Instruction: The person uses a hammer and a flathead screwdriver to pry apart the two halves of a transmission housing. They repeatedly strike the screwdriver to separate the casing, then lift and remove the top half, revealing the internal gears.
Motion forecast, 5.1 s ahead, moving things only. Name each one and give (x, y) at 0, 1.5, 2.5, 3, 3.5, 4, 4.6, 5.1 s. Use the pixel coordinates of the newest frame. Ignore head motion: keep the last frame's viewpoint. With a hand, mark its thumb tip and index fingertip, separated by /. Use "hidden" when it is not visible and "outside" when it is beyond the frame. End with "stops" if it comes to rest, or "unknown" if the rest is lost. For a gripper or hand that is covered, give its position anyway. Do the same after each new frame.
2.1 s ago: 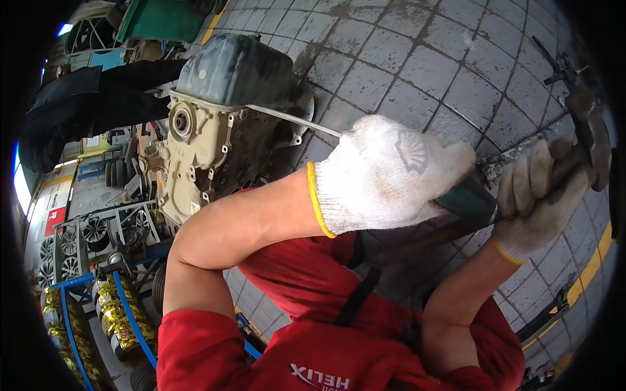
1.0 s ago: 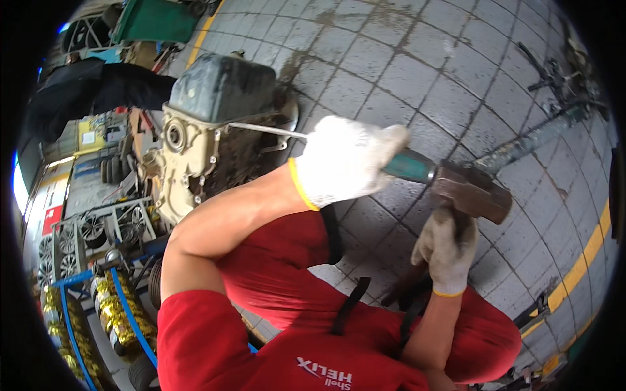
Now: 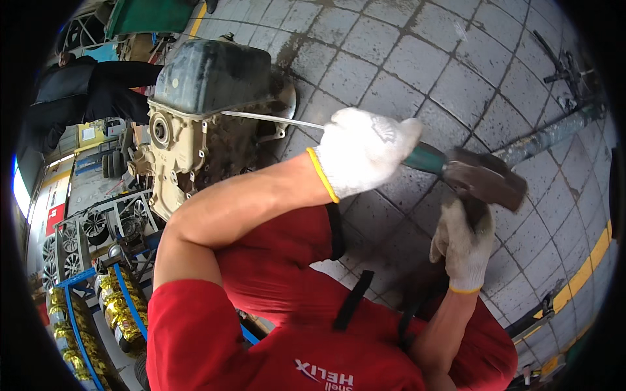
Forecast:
long flathead screwdriver with green handle: (337, 131) (337, 118) (337, 110) (340, 110) (326, 130) (323, 140) (281, 138) (247, 126)
sledgehammer with wooden handle: (466, 221) (464, 214) (508, 225) (461, 188) (460, 215) (493, 235) (482, 300) (431, 220)
left hand: (399, 149)/(405, 137) (398, 132)/(402, 118) (398, 113)/(394, 104) (393, 115)/(390, 111) (370, 143)/(383, 128) (361, 160)/(368, 143) (341, 179)/(339, 139) (303, 149)/(295, 123)
right hand: (469, 203)/(456, 201) (463, 186)/(456, 200) (539, 184)/(525, 188) (484, 167)/(475, 188) (468, 181)/(460, 203) (501, 211)/(487, 214) (464, 290)/(452, 278) (400, 218)/(403, 193)

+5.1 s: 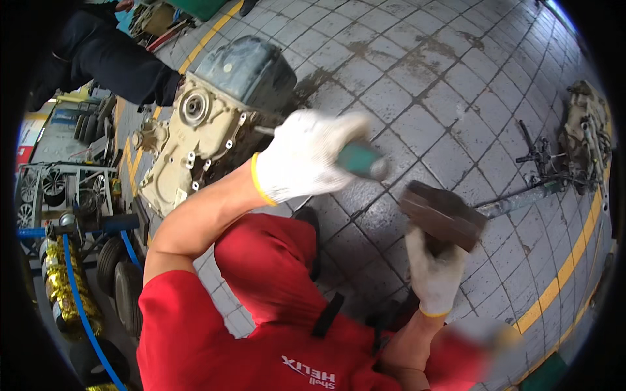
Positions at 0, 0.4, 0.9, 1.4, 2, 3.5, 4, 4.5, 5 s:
long flathead screwdriver with green handle: (318, 146) (370, 182) (368, 164) (374, 160) (374, 151) (368, 136) (350, 157) (349, 158) (346, 161)
sledgehammer with wooden handle: (435, 249) (481, 283) (481, 264) (470, 226) (454, 223) (452, 223) (464, 241) (417, 235) (423, 254)
left hand: (360, 181)/(363, 159) (403, 237)/(422, 212) (407, 204)/(423, 178) (416, 186)/(420, 172) (403, 171)/(416, 155) (398, 150)/(403, 141) (381, 171)/(385, 162) (372, 181)/(381, 172) (373, 186)/(380, 175)
right hand: (414, 246)/(418, 229) (498, 261)/(486, 270) (494, 243)/(493, 229) (488, 203)/(478, 197) (470, 198)/(457, 206) (487, 197)/(461, 205) (496, 222)/(476, 221) (451, 225)/(428, 232) (451, 238)/(426, 241)

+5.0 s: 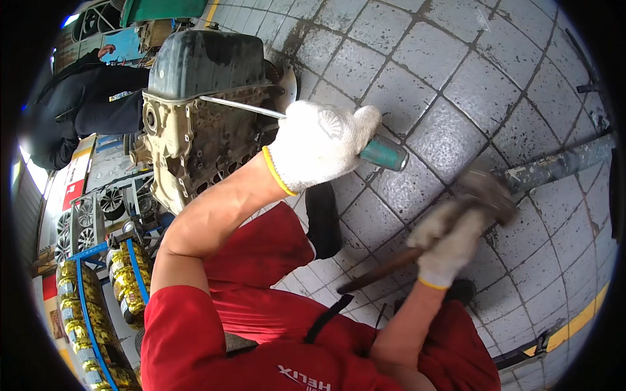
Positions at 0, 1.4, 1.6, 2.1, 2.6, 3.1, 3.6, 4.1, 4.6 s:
long flathead screwdriver with green handle: (303, 121) (297, 118) (297, 121) (296, 117) (274, 105) (285, 125) (277, 115) (293, 100) (300, 81)
sledgehammer with wooden handle: (442, 237) (460, 239) (409, 230) (459, 160) (434, 124) stops
left hand: (354, 144)/(356, 128) (341, 136)/(348, 125) (346, 138)/(350, 128) (347, 144)/(353, 119) (177, 92)/(160, 72) (181, 89)/(168, 68) (178, 89)/(167, 69) (174, 100)/(168, 74) (176, 101)/(168, 75)
right hand: (483, 216)/(447, 217) (488, 218)/(449, 214) (427, 210)/(412, 215) (452, 132)/(473, 118) (321, 155)/(340, 122) (327, 184)/(345, 166) (333, 147)/(357, 131) (383, 54)/(411, 28) (398, 9)/outside

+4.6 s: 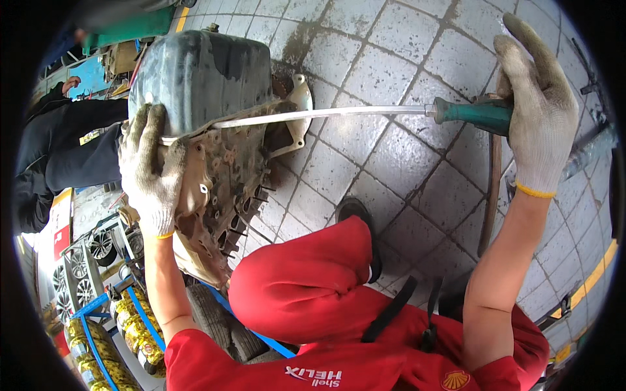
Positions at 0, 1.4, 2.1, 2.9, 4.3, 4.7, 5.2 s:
long flathead screwdriver with green handle: (367, 110) (396, 182) (387, 164) (424, 201) (359, 205) (362, 173) (367, 182)
sledgehammer with wooden handle: (495, 161) (495, 161) (495, 161) (495, 161) (514, 181) (527, 351) (531, 310)
left hand: (172, 142)/(157, 108) (176, 134)/(160, 104) (173, 134)/(158, 106) (202, 144)/(174, 98) (467, 192)/(413, 191) (440, 176)/(447, 158) (461, 186)/(458, 162)
right hand: (505, 51)/(510, 27) (509, 274)/(519, 249) (474, 219)/(474, 182) (501, 174)/(485, 107) (509, 170)/(495, 156) (524, 334)/(533, 276) (544, 295)/(525, 266)

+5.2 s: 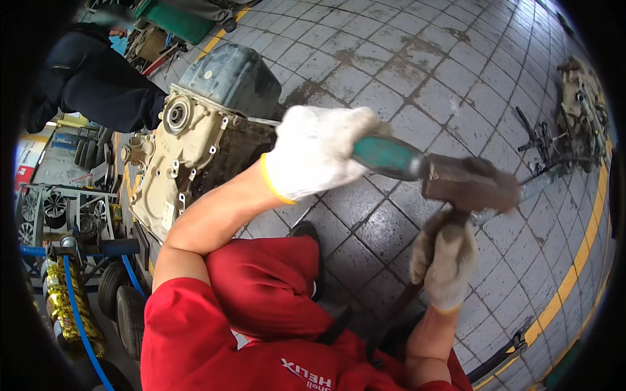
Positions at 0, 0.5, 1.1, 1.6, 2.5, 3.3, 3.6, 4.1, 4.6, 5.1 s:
long flathead screwdriver with green handle: (331, 142) (337, 145) (338, 147) (327, 135) (336, 178) (331, 165) (333, 160) (351, 155) (354, 143) (350, 149)
sledgehammer with wooden handle: (450, 230) (446, 224) (505, 284) (419, 229) (452, 211) (446, 202) (459, 213) (450, 244) (469, 257) (472, 266)
left hand: (381, 151)/(378, 136) (375, 155)/(374, 145) (373, 154)/(374, 143) (357, 154)/(361, 141) (396, 215)/(399, 193) (399, 184)/(401, 167) (404, 174)/(402, 160) (396, 181)/(389, 162) (395, 179)/(393, 146) (396, 185)/(388, 154)
right hand: (461, 228)/(442, 221) (473, 226)/(454, 216) (500, 264)/(459, 273) (425, 230)/(412, 230) (454, 204)/(442, 201) (414, 199)/(424, 193) (434, 214)/(428, 212) (477, 240)/(430, 229) (495, 236)/(472, 232) (507, 249)/(483, 237)

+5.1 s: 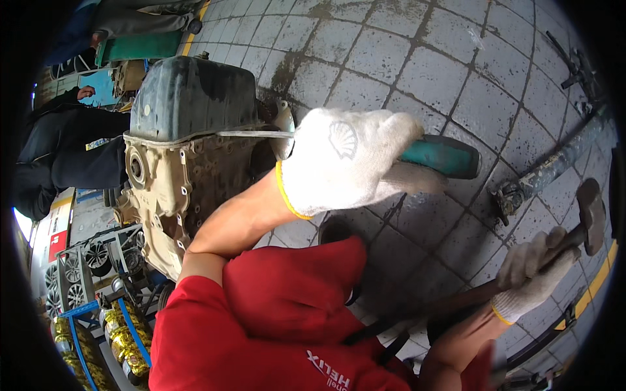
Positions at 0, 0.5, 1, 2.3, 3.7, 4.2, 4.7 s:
long flathead screwdriver with green handle: (347, 142) (357, 134) (359, 121) (349, 144) (331, 148) (304, 148) (337, 150)
sledgehammer with wooden handle: (528, 266) (503, 254) (487, 200) (502, 254) (448, 185) (422, 203) (422, 203)
left hand: (427, 182)/(406, 139) (423, 171)/(409, 129) (424, 154)/(405, 121) (401, 187)/(395, 144) (391, 193)/(385, 146) (154, 171)/(122, 143) (148, 160)/(124, 143)
right hand: (570, 254)/(545, 237) (539, 230)/(509, 222) (529, 194)/(499, 200) (516, 233)/(493, 229) (452, 152)/(463, 136) (364, 192)/(357, 150) (368, 240)/(363, 215)

